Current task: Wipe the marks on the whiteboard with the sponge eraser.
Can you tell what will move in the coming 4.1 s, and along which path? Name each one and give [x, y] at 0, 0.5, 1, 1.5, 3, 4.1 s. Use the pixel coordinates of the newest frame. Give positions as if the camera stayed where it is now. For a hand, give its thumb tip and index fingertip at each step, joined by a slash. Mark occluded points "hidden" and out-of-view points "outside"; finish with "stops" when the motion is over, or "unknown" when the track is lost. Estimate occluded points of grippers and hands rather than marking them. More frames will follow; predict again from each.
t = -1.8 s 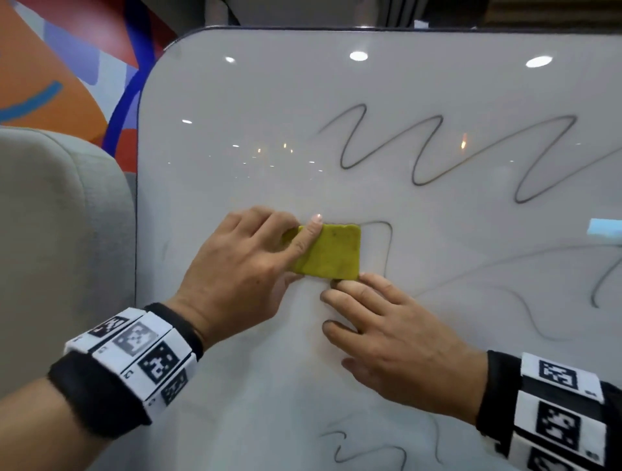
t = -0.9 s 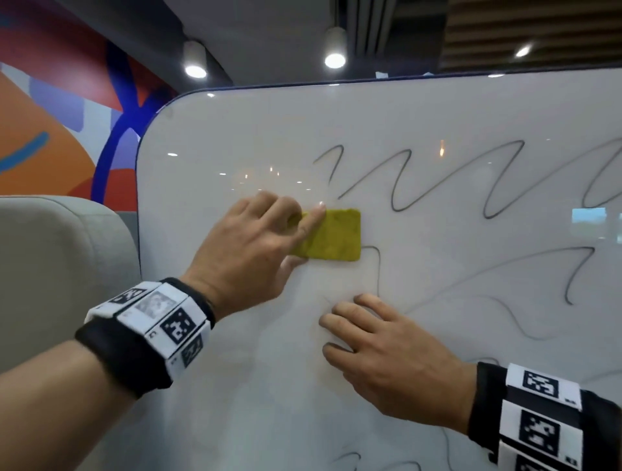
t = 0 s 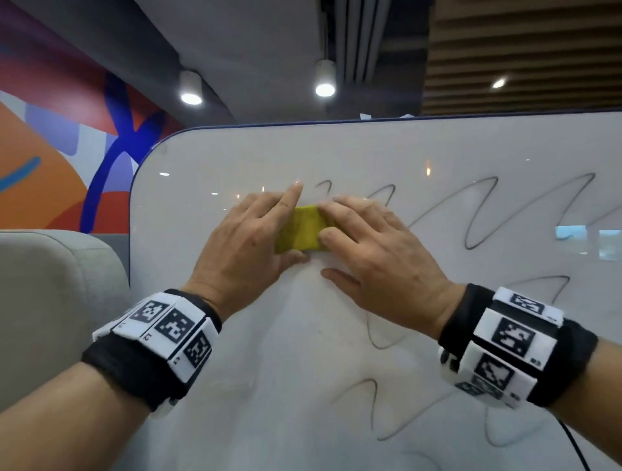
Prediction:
yellow sponge eraser: [303, 229] [337, 188] [315, 243] [348, 334] [464, 196] [416, 285]
left hand: [303, 258]/[295, 187] [295, 259]/[260, 179] [292, 269]/[258, 185] [292, 272]/[261, 190] [364, 318]/[371, 221] [350, 300]/[348, 227]
right hand: [331, 268]/[331, 240] [352, 223]/[336, 188] [343, 270]/[318, 244] [377, 340]/[347, 330] [481, 227]/[461, 193] [441, 313]/[415, 284]

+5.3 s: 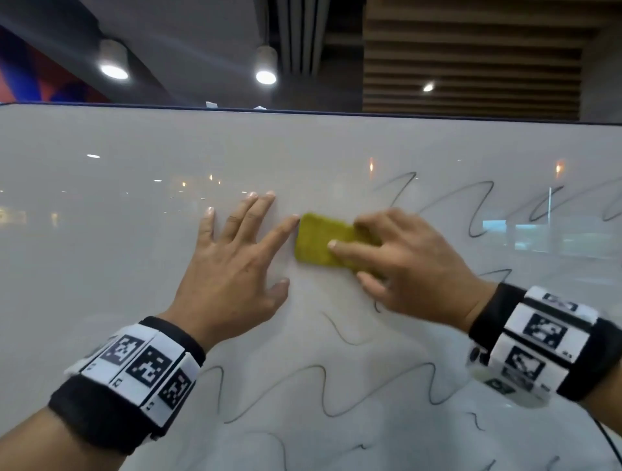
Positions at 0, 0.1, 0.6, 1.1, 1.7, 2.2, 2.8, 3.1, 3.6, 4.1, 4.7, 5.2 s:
yellow sponge eraser: [340, 244] [377, 195] [421, 172] [397, 199] [406, 226] [433, 227] [416, 331] [499, 202] [521, 219] [555, 194] [533, 261] [591, 213]
left hand: [284, 283]/[289, 218] [293, 286]/[298, 217] [287, 275]/[305, 212] [260, 260]/[299, 214] [332, 294]/[327, 219] [351, 319]/[351, 222] [341, 271]/[377, 225] [362, 267]/[384, 223] [399, 286]/[418, 226] [417, 279]/[443, 226] [455, 308]/[470, 240] [477, 305]/[493, 241]
right hand: [364, 270]/[339, 242] [388, 226]/[377, 192] [424, 204]/[416, 167] [411, 230]/[399, 196] [418, 257]/[407, 223] [447, 259]/[435, 224] [443, 352]/[417, 334] [506, 232]/[499, 197] [528, 249]/[520, 216] [557, 226]/[556, 190] [548, 291]/[539, 262] [598, 247]/[593, 212]

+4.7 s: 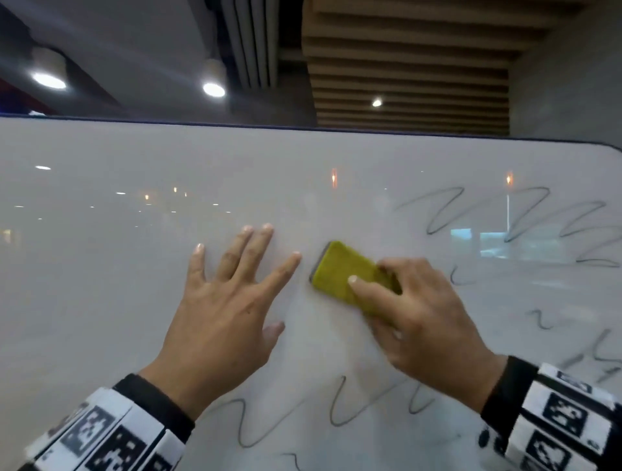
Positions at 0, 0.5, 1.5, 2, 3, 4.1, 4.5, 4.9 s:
yellow sponge eraser: [356, 280] [411, 228] [427, 275] [438, 279] [502, 228] [508, 255] [514, 221] [566, 211]
left hand: [275, 335]/[287, 258] [301, 330]/[313, 259] [341, 321]/[359, 253] [339, 317]/[357, 250] [399, 307]/[411, 244] [440, 301]/[460, 235] [440, 306]/[455, 237] [442, 309]/[456, 246]
right hand: [372, 311]/[357, 280] [420, 262]/[411, 226] [440, 305]/[429, 272] [452, 310]/[442, 279] [511, 259]/[503, 227] [526, 280]/[512, 250] [523, 256]/[518, 217] [566, 244]/[569, 208]

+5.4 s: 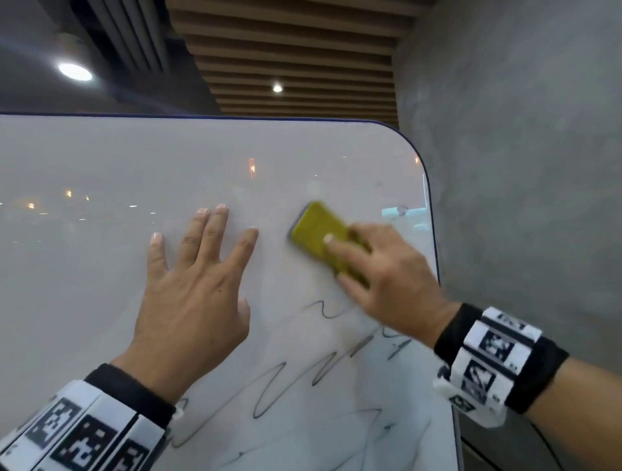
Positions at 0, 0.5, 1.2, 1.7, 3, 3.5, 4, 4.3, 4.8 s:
yellow sponge eraser: [330, 242] [343, 239] [403, 212] [391, 255] [262, 332] [190, 381] [168, 420] [188, 407] [243, 395]
left hand: [234, 312]/[242, 239] [233, 309]/[242, 238] [267, 303]/[278, 237] [264, 302]/[273, 240] [138, 363]/[151, 301] [107, 384]/[115, 316] [44, 419]/[80, 344] [61, 415]/[84, 343] [157, 400]/[177, 334]
right hand: [344, 272]/[333, 237] [351, 271]/[347, 234] [393, 240]/[402, 205] [383, 285]/[393, 249] [259, 364]/[261, 326] [201, 410]/[192, 371] [184, 443]/[169, 412] [195, 436]/[189, 398] [256, 422]/[243, 390]

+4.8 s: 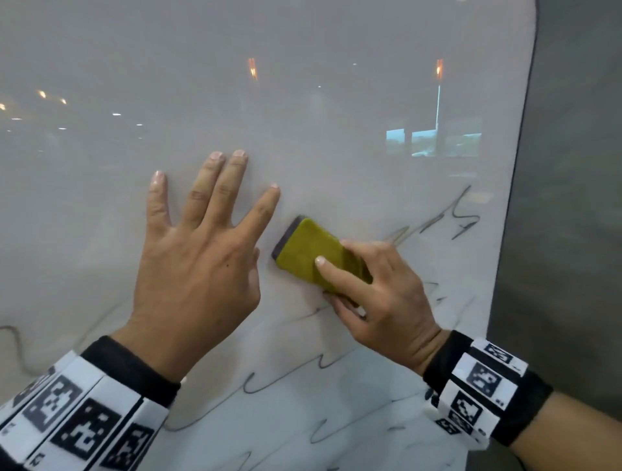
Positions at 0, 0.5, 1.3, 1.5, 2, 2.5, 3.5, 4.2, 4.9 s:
yellow sponge eraser: [322, 259] [339, 265] [391, 258] [467, 191] [488, 193] [414, 237] [309, 246] [240, 240] [157, 314]
left hand: [244, 255]/[259, 192] [252, 253]/[265, 189] [308, 259]/[328, 194] [307, 258]/[327, 194] [315, 251]/[329, 190] [310, 256]/[328, 194] [245, 281]/[208, 210] [137, 366]/[89, 249] [61, 398]/[11, 278]
right hand: [334, 283]/[324, 253] [355, 280]/[343, 258] [405, 272]/[393, 252] [453, 220]/[469, 185] [470, 221]/[490, 186] [417, 262]/[423, 228] [302, 279]/[307, 239] [249, 274]/[237, 240] [176, 331]/[144, 311]

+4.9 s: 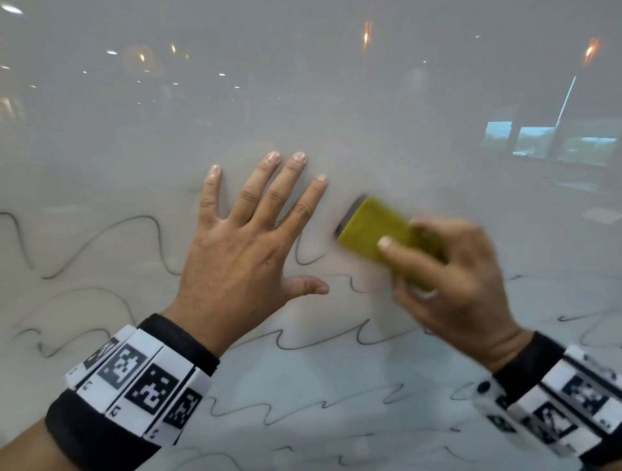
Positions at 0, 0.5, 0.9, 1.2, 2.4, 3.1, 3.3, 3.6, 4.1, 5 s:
yellow sponge eraser: [394, 241] [421, 199] [387, 202] [311, 269] [233, 261] [184, 206] [139, 284] [147, 217] [125, 247] [22, 267]
left hand: [323, 287]/[310, 182] [315, 289]/[301, 183] [302, 288]/[294, 184] [269, 281]/[260, 183] [144, 312]/[118, 201] [100, 303]/[68, 198] [78, 305]/[43, 200] [81, 306]/[43, 200] [75, 310]/[23, 199] outside
right hand: [403, 260]/[388, 235] [419, 230]/[418, 199] [391, 232]/[384, 202] [327, 290]/[311, 269] [241, 287]/[223, 259] [202, 240]/[176, 208] [165, 309]/[132, 285] [164, 251]/[137, 220] [143, 276]/[116, 249] [55, 295]/[12, 271]

